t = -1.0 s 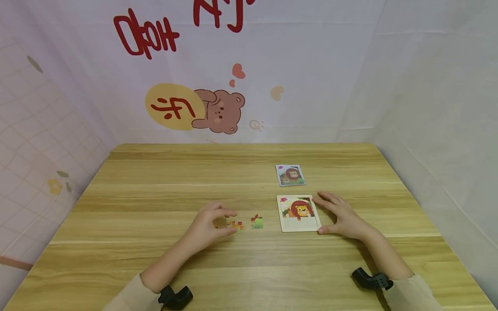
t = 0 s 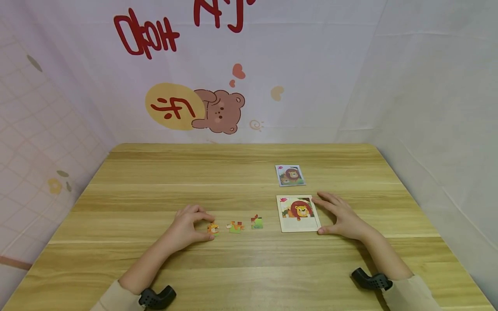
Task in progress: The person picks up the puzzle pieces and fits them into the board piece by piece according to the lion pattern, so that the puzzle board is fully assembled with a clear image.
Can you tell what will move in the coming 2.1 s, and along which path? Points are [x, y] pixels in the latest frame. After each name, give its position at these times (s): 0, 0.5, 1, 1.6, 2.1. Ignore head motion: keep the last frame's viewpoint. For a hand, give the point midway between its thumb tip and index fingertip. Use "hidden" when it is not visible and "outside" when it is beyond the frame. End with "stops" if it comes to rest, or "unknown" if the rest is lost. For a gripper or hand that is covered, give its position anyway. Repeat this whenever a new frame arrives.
puzzle piece with orange lion cub face: [212, 229] [214, 226] [229, 225] [258, 224] [276, 223]
left hand: [214, 232] [215, 229] [230, 229] [260, 229] [280, 226]

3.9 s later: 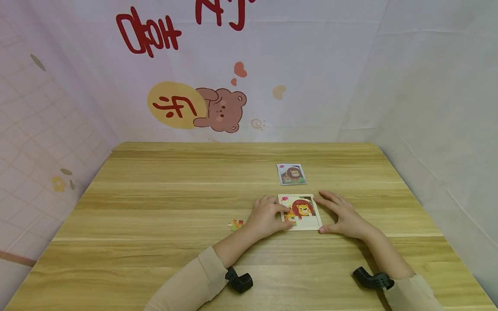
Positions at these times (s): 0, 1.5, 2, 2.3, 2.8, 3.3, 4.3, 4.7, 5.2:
puzzle piece with orange lion body and grass: [236, 225] [236, 225] [236, 225] [236, 225] [238, 224] [239, 223] [275, 222] [292, 221] [301, 221]
left hand: [293, 221] [271, 220] [243, 224] [238, 226] [236, 228] [238, 227] [277, 227] [291, 227] [302, 224]

